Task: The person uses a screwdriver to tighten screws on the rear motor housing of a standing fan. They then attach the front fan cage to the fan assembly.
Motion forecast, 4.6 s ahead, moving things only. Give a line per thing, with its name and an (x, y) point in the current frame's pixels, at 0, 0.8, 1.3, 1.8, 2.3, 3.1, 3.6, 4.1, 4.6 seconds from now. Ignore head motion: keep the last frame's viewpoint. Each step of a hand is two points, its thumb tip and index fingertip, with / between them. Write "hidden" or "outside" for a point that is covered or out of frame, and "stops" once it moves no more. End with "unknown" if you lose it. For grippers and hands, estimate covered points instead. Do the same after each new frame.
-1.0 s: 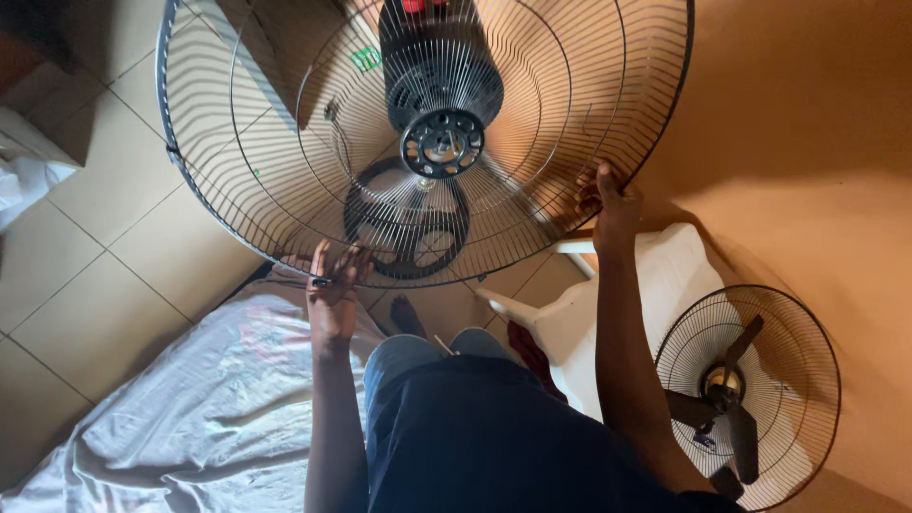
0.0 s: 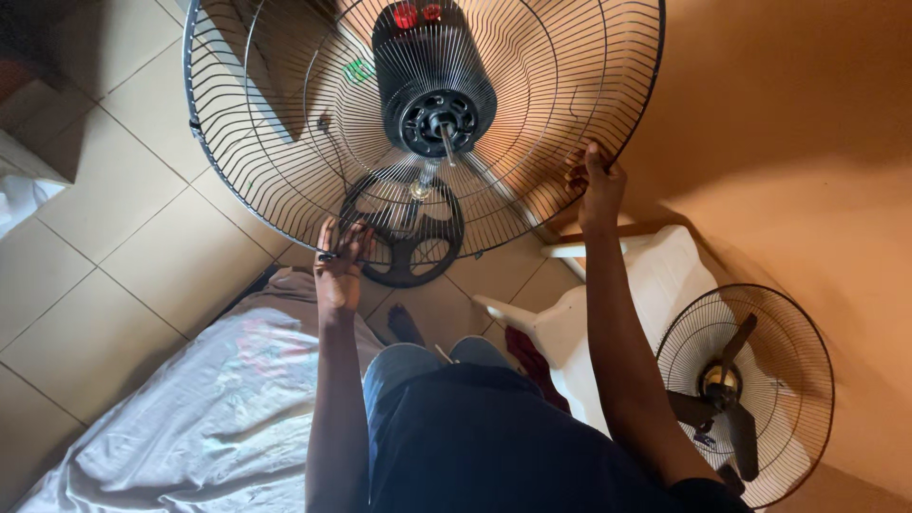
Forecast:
large black wire rear fan guard: (437, 120) (443, 116) (443, 105) (438, 96) (435, 100) (430, 94) (423, 80) (409, 85) (406, 77)
small black plastic lock nut: (326, 256) (223, 178) (188, 100) (177, 87) (178, 56) (359, 102) (429, 119) stops
left hand: (337, 251)/(329, 218) (242, 151)/(249, 132) (225, 82)/(232, 79) (218, 66)/(227, 64) (220, 40)/(223, 37) (427, 162)/(443, 157) (405, 93)/(435, 98) (411, 91)/(427, 98) (413, 93)/(426, 94)
right hand: (593, 146)/(585, 148) (504, 219)/(501, 206) (474, 225)/(461, 219) (486, 213)/(516, 213) (429, 136)/(441, 105) (430, 118)/(437, 90) (449, 112)/(444, 78) (428, 69)/outside (427, 57)/outside

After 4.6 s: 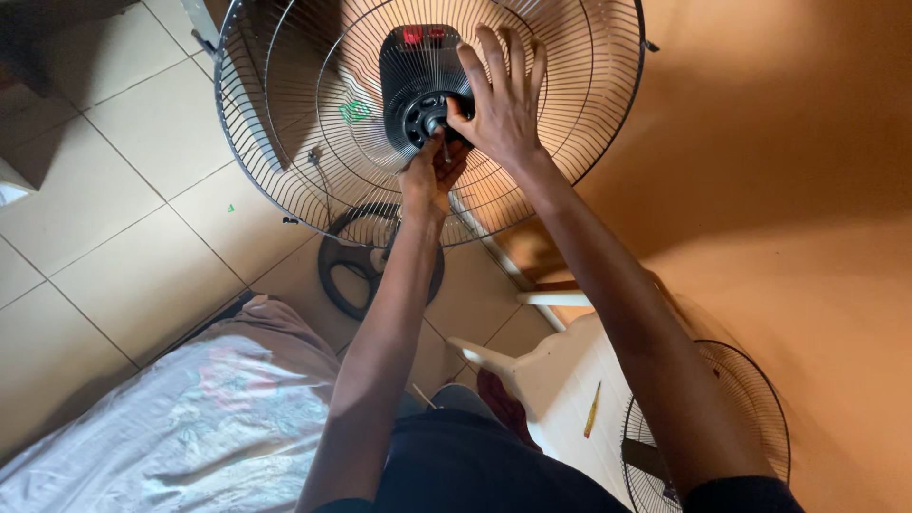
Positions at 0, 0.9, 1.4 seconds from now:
small black plastic lock nut: (443, 151) (433, 130) (430, 119)
left hand: (434, 132)/(446, 135) (438, 112)/(447, 134) (443, 113)/(432, 119)
right hand: (451, 103)/(466, 48) (450, 95)/(474, 43) (453, 84)/(476, 39)

